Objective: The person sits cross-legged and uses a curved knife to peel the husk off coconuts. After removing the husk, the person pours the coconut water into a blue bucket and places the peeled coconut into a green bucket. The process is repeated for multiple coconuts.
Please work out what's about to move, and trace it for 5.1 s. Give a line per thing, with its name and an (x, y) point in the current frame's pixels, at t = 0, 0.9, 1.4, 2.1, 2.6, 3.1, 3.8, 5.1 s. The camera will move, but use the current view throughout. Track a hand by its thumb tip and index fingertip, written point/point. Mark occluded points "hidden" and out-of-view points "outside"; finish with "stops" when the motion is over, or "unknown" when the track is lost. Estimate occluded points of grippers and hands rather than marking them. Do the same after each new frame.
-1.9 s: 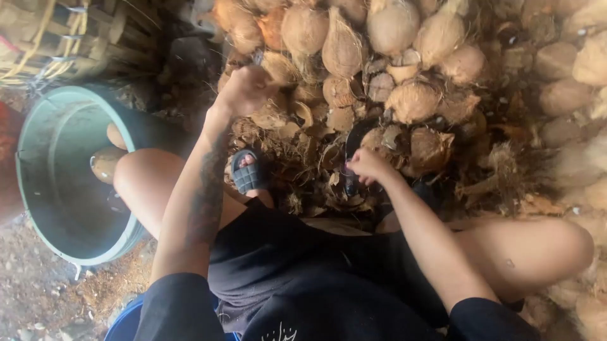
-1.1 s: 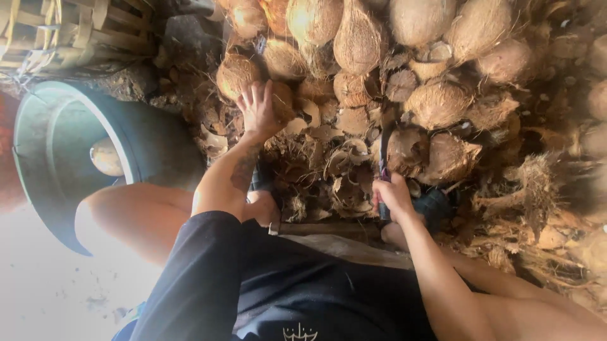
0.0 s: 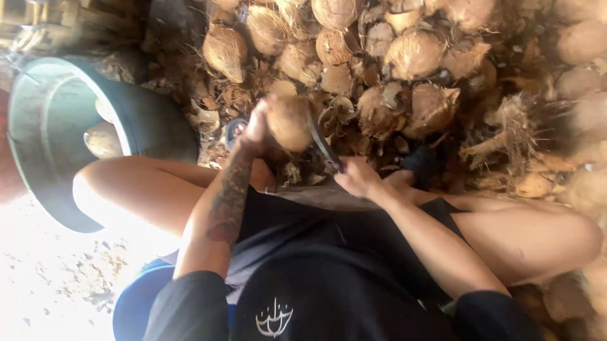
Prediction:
brown coconut: (289, 123) (298, 122) (323, 140) (328, 123) (298, 103) (287, 121) (295, 123) (302, 115)
curved knife: (322, 144) (405, 200) (400, 110) (573, 116) (563, 100) (423, 195) (318, 153) (343, 145)
left hand: (278, 106)/(292, 102) (271, 100)/(298, 97) (301, 108)/(315, 101) (335, 131)/(346, 119) (292, 96)/(312, 100) (265, 101)/(286, 101) (279, 108)/(294, 109) (280, 94)/(306, 91)
right hand: (339, 177)/(341, 179) (353, 179)/(351, 183) (349, 140)/(362, 112) (535, 99)/(549, 95) (518, 114)/(538, 117) (331, 191)/(331, 187) (329, 196)/(331, 202) (329, 182)/(329, 181)

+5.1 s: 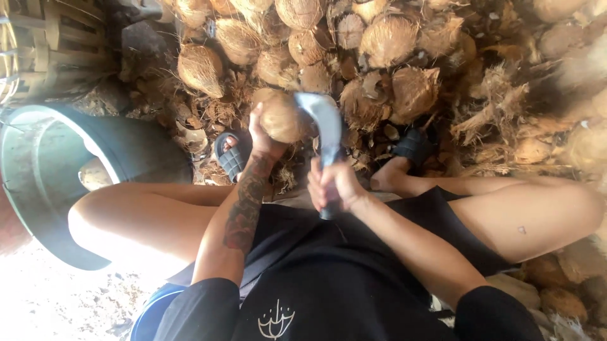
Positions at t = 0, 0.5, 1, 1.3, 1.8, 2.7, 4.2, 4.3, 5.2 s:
brown coconut: (284, 118) (273, 117) (275, 127) (281, 126) (277, 125) (284, 127) (278, 119) (274, 122) (277, 111)
curved knife: (328, 142) (311, 151) (421, 227) (322, 153) (335, 158) (404, 162) (329, 160) (327, 143) (301, 146)
left hand: (258, 101)/(284, 93) (248, 100)/(271, 92) (248, 110)/(272, 106) (258, 112)/(283, 106) (254, 105)/(273, 102) (270, 105)/(284, 104) (250, 101)/(278, 99) (244, 99)/(280, 100) (242, 90)/(269, 85)
right hand: (321, 181)/(321, 180) (322, 186)/(329, 195) (330, 179)/(336, 184) (334, 196)/(343, 200) (333, 185)/(338, 198) (346, 193)/(348, 200) (331, 188)/(336, 200) (330, 183)/(343, 195) (308, 198)/(311, 197)

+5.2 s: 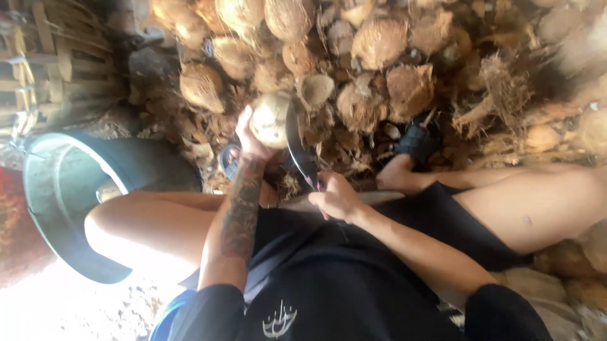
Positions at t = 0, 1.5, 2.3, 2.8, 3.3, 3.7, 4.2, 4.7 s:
brown coconut: (275, 120) (283, 125) (275, 124) (282, 127) (282, 129) (282, 131) (289, 130) (289, 134)
curved knife: (301, 152) (327, 135) (391, 132) (319, 157) (338, 158) (425, 241) (315, 136) (317, 155)
left hand: (239, 103)/(267, 96) (253, 101)/(280, 106) (234, 112)/(268, 105) (254, 100)/(285, 102) (257, 104)/(282, 105) (266, 108)/(286, 119) (279, 108)/(288, 106) (291, 122)/(299, 105)
right hand: (311, 202)/(314, 202) (322, 218)/(331, 222) (342, 205)/(352, 205) (334, 203)/(340, 206) (348, 186)/(362, 201) (328, 183)/(333, 184) (320, 202)/(329, 208) (338, 189)/(342, 194)

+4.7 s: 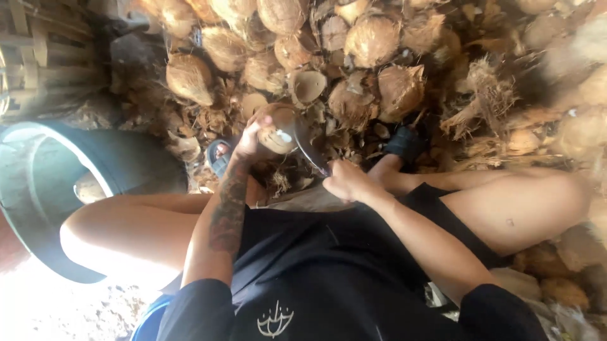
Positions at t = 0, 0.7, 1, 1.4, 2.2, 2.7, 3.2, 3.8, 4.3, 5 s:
brown coconut: (280, 129) (284, 123) (268, 119) (269, 124) (276, 123) (269, 127) (270, 120) (273, 125) (282, 124) (273, 118)
curved knife: (307, 152) (340, 79) (342, 90) (303, 146) (307, 147) (331, 157) (301, 146) (311, 148) (416, 221) (304, 148)
left hand: (282, 116)/(290, 100) (257, 91)/(279, 106) (234, 102)/(262, 96) (255, 104)/(267, 106) (261, 105)/(270, 102) (247, 107)/(265, 103) (256, 113)/(265, 104) (252, 106)/(273, 101) (271, 106)/(279, 107) (256, 102)/(276, 105)
right hand: (328, 186)/(332, 191) (354, 120)/(362, 124) (341, 145)/(336, 140) (319, 178)/(322, 178) (320, 181)/(325, 182) (333, 181)/(336, 193) (308, 178)/(315, 174) (319, 178)/(325, 175) (335, 191)/(336, 194) (313, 179)/(317, 177)

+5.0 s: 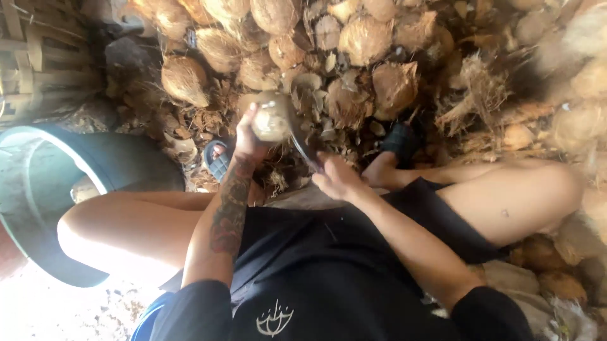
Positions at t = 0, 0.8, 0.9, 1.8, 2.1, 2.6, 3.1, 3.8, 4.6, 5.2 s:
brown coconut: (271, 117) (269, 121) (277, 124) (276, 128) (281, 127) (276, 113) (234, 105) outside outside outside
curved knife: (303, 146) (305, 142) (325, 159) (374, 126) (314, 152) (312, 137) (317, 131) (125, 329) (185, 337) (202, 326)
left hand: (254, 101)/(273, 103) (250, 98)/(270, 104) (259, 102)/(278, 110) (260, 111)/(278, 109) (274, 111)/(289, 104) (257, 106)/(267, 100) (203, 86)/(229, 81) outside outside outside
right hand: (312, 177)/(316, 174) (322, 177)/(324, 175) (327, 187)/(333, 200) (334, 177)/(344, 192) (322, 183)/(332, 190) (300, 201)/(302, 201) (316, 187)/(322, 192) (204, 315)/(198, 318) (221, 307)/(220, 306) (235, 290)/(233, 286)

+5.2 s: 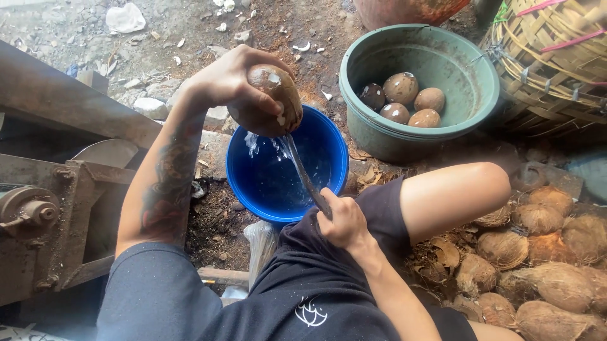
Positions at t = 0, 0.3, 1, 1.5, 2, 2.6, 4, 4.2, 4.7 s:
brown coconut: (267, 100) (273, 101) (276, 107) (276, 109) (275, 109) (311, 55) (458, 290) (447, 281) (450, 279)
curved knife: (301, 170) (305, 170) (306, 174) (306, 176) (304, 176) (463, 188) outside outside (440, 325)
left hand: (276, 109)/(289, 75) (284, 114)/(298, 75) (283, 129)/(304, 79) (285, 133)/(304, 81) (283, 135)/(302, 83) (296, 20)/(313, 32) (486, 260)/(488, 293) (467, 264)/(462, 284) (472, 262)/(468, 274)
right hand: (323, 212)/(327, 211) (325, 210)/(326, 209) (323, 213)/(325, 208) (323, 214)/(325, 209) (322, 213)/(325, 211) (404, 233)/(407, 236) outside outside (404, 315)/(403, 320)

